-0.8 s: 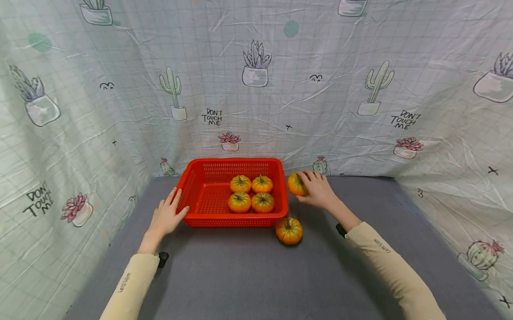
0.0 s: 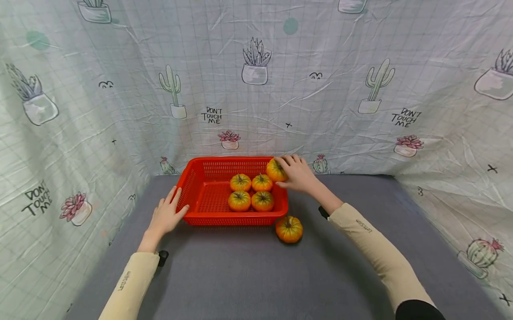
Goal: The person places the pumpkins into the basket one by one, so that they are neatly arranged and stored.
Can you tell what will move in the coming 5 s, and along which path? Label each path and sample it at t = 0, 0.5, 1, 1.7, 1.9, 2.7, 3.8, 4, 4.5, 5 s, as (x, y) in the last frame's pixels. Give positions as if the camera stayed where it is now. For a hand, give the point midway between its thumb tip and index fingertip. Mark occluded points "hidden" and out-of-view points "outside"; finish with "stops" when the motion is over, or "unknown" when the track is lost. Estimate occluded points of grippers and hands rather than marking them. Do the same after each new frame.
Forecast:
small orange pumpkin: (277, 170) (256, 161) (233, 164) (217, 178) (217, 184) (217, 193) (217, 197) (217, 195) (219, 187) (219, 184)
right hand: (274, 171) (251, 161) (229, 165) (215, 179) (214, 184) (218, 192) (219, 204) (219, 204) (219, 197) (220, 195)

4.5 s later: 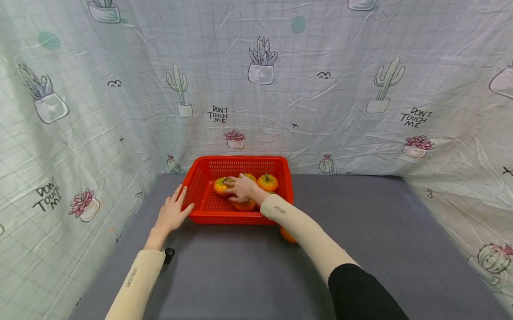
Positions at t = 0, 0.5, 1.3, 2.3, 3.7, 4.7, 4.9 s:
right hand: (224, 197) (224, 194) (225, 172) (261, 198) (297, 212) (292, 230) (292, 231)

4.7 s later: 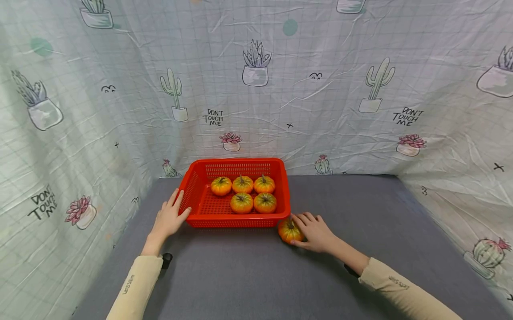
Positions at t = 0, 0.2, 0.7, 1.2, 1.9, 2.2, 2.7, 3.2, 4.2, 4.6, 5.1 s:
small orange pumpkin: (291, 231) (291, 231) (291, 231) (292, 232) (292, 233) (292, 233) (296, 227) (296, 223) (262, 205) (244, 203) (229, 197)
right hand: (289, 230) (290, 231) (289, 233) (288, 233) (287, 235) (287, 235) (290, 230) (289, 226) (258, 205) (239, 203) (223, 197)

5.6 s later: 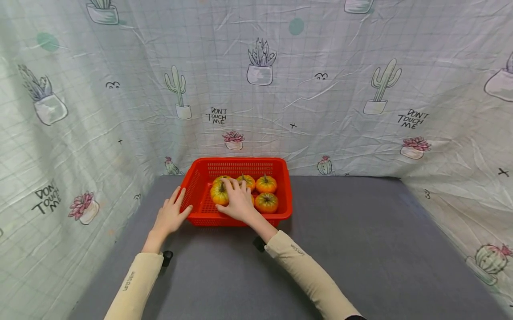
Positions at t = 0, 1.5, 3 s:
right hand: (216, 192) (213, 199) (211, 202)

